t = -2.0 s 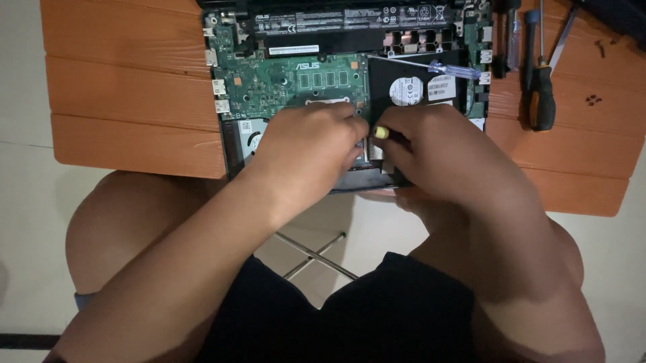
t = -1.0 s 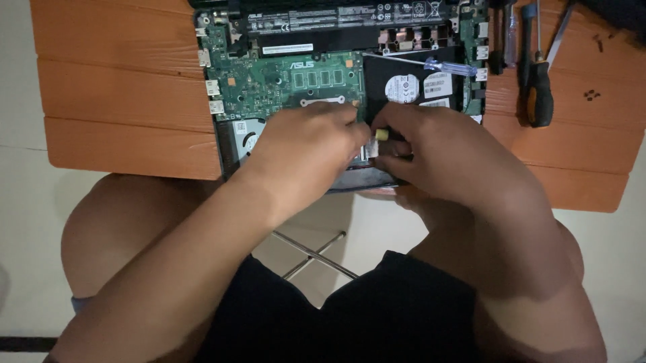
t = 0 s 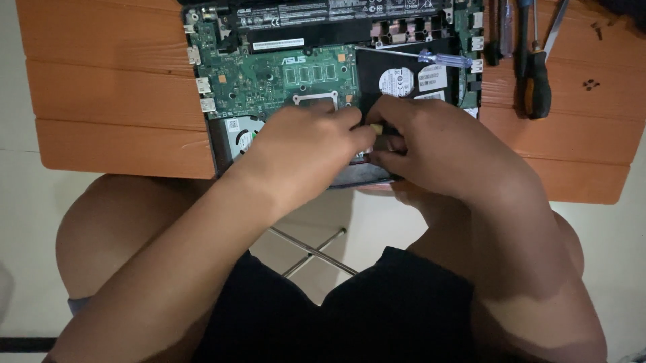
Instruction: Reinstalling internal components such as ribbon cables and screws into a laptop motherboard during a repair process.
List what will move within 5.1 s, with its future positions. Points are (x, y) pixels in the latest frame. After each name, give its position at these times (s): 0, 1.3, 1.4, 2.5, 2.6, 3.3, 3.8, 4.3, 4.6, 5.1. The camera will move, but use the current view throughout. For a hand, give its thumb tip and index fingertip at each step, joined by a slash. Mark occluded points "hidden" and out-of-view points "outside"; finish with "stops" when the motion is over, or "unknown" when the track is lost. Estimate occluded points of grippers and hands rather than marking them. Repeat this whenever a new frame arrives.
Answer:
black precision screwdriver with yellow cap: (383, 130) (381, 131) (381, 131) (382, 128) (393, 128) (538, 22) (535, 21) stops
flat silver ribbon cable: (384, 144) (377, 145) (377, 145) (382, 143) (391, 143) (401, 138) stops
left hand: (321, 149)/(359, 143) (321, 146)/(338, 145) (321, 146)/(336, 147) (320, 158)/(356, 144) (322, 158)/(360, 144) (329, 166)/(373, 145) (359, 163)/(368, 168) (362, 167)/(371, 169) (363, 162)/(371, 166) (367, 161)/(378, 164)
right hand: (386, 151)/(378, 134) (385, 153)/(379, 134) (385, 155)/(383, 137) (385, 149)/(381, 137) (385, 152)/(372, 131) (525, 21)/(484, 24) (517, 20)/(484, 21) (514, 21)/(479, 20) (512, 22)/(479, 20) (514, 16)/(482, 19)

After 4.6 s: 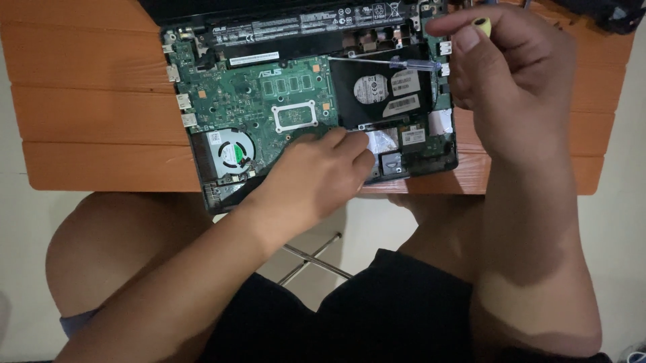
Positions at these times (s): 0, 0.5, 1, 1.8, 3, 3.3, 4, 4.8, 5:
black precision screwdriver with yellow cap: (480, 28) (482, 30) (479, 51) (477, 51) (542, 44) (545, 50) (385, 83) (350, 113) (362, 111)
left hand: (343, 167)/(351, 170) (347, 166)/(357, 168) (362, 175)/(350, 181) (358, 168)/(369, 163) (324, 167)/(366, 146) (338, 175)/(355, 175) (402, 221)/(398, 216) (284, 43)/(298, 66) (231, 5)/(264, 19)
right hand: (462, 30)/(436, 29) (465, 24)/(437, 28) (456, 40)/(426, 37) (453, 40)/(422, 39) outside/(560, 4) outside/(570, 7) (384, 68)/(385, 73) (336, 120)/(336, 115) (344, 118)/(347, 112)

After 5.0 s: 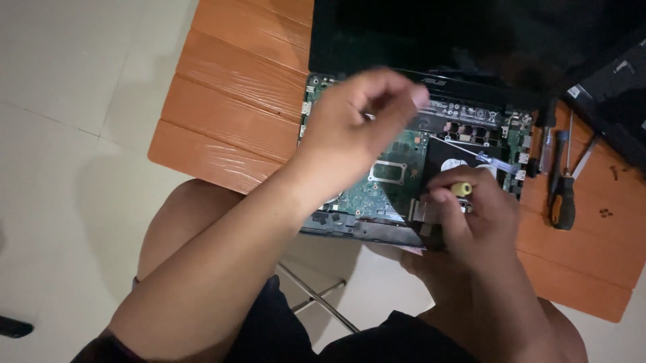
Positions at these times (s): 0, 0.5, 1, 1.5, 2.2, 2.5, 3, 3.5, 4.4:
black precision screwdriver with yellow cap: (454, 191) (465, 183) (445, 122) (422, 49) (357, 97) (326, 101) (321, 107) (318, 105) (322, 114)
screwdriver with clear blue handle: (485, 158) (485, 158) (485, 158) (483, 156) (487, 155) (479, 166) (470, 178) (457, 188) (450, 193)
left hand: (423, 99)/(423, 107) (400, 60)/(418, 77) (447, 151)/(443, 150) (374, 63)/(373, 56) (327, 31)/(351, 43) (298, 38)/(323, 41) (296, 41)/(310, 32) (292, 44)/(303, 37) (301, 60)/(308, 36)
right hand: (439, 191)/(437, 186) (448, 182)/(441, 184) (460, 179)/(456, 175) (502, 170)/(506, 161) (534, 145)/(527, 146) (508, 157)/(510, 156) (492, 167)/(496, 165) (474, 192)/(456, 173) (459, 195)/(456, 183)

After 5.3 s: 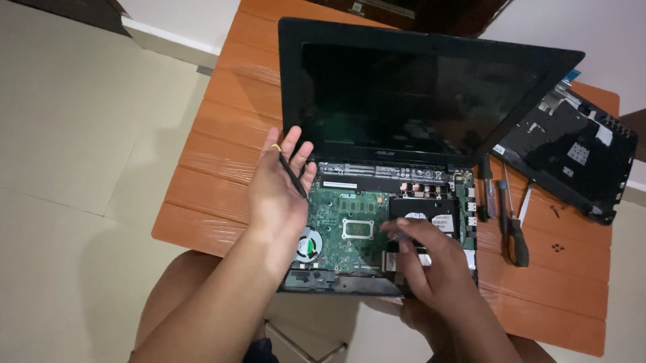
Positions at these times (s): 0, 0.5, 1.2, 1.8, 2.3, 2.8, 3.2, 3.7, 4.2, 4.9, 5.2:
black precision screwdriver with yellow cap: (293, 176) (295, 175) (347, 172) (402, 222) (452, 189) (433, 202) stops
screwdriver with clear blue handle: (396, 235) (412, 232) (406, 231) (434, 222) (498, 202) (464, 218) (492, 220) (403, 247) (393, 247) (383, 237) (395, 237)
left hand: (270, 149)/(275, 132) (278, 151)/(275, 134) (363, 180)/(367, 161) (397, 227)/(406, 219) (321, 147)/(274, 106) (291, 133)/(286, 116) (293, 133)/(289, 116) (399, 219)/(408, 196) (406, 260)/(405, 248) (388, 247)/(393, 237) (385, 246)/(388, 236)
right hand: (404, 247)/(400, 219) (411, 232)/(422, 214) (409, 235)/(416, 206) (408, 224)/(408, 212) (476, 204)/(476, 206) (445, 217)/(447, 207) (526, 222)/(491, 212) (387, 253)/(385, 245) (383, 252)/(375, 242) (390, 253)/(391, 231) (404, 241)/(402, 230)

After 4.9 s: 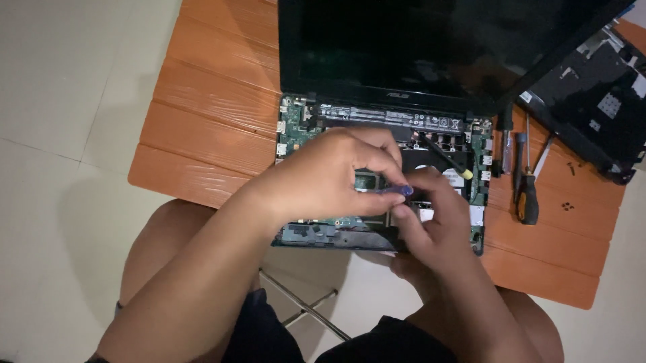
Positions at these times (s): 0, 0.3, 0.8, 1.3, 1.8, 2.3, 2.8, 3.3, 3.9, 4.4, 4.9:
black precision screwdriver with yellow cap: (444, 156) (444, 156) (444, 156) (444, 156) (444, 156) (443, 156) (403, 152) (340, 99) (364, 104) (408, 147) (634, 159)
screwdriver with clear blue handle: (394, 191) (405, 190) (520, 147) (541, 175) (570, 189) (502, 183) (443, 179) (471, 156) (380, 161) (366, 155) (353, 150)
left hand: (400, 201)/(407, 190) (395, 200)/(398, 190) (308, 83)/(333, 125) (410, 180)/(403, 160) (402, 203)/(411, 185) (400, 204)/(407, 185) (408, 140)/(412, 158) (327, 68)/(364, 102) (373, 98)/(389, 102) (419, 148)/(428, 135) (411, 221)/(435, 191)
right hand: (399, 207)/(400, 183) (416, 195)/(413, 183) (549, 152)/(548, 153) (607, 148)/(568, 171) (634, 150)/(590, 169) (455, 174)/(461, 165) (415, 187)/(411, 179) (515, 142)/(485, 151) (383, 186)/(372, 163) (453, 163)/(466, 132) outside

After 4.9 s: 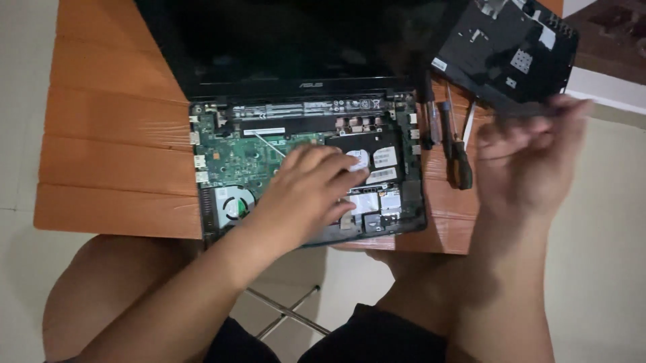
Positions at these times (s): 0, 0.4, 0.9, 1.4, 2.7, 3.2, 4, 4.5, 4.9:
black precision screwdriver with yellow cap: (525, 111) (584, 114) (584, 115) (538, 115) (380, 184) (368, 184) (359, 180) (362, 184) (356, 180)
black hard drive cover flap with white labels: (366, 158) (367, 159) (369, 159) (365, 143) (363, 147) (364, 154) stops
left hand: (350, 208)/(366, 173) (350, 193)/(365, 176) (334, 181)/(370, 155) (329, 172)/(350, 148) (340, 169)/(346, 162) (362, 190)/(366, 188) (366, 193)/(357, 183) (365, 194)/(357, 188) (363, 192)/(369, 179)
right hand: (586, 110)/(553, 106) (634, 117)/(606, 111) (632, 116)/(597, 112) (597, 110)/(559, 116) (365, 180)/(351, 176) (365, 186)/(377, 184) (366, 177)/(377, 177) (357, 190)/(368, 174) (366, 184)/(367, 167)

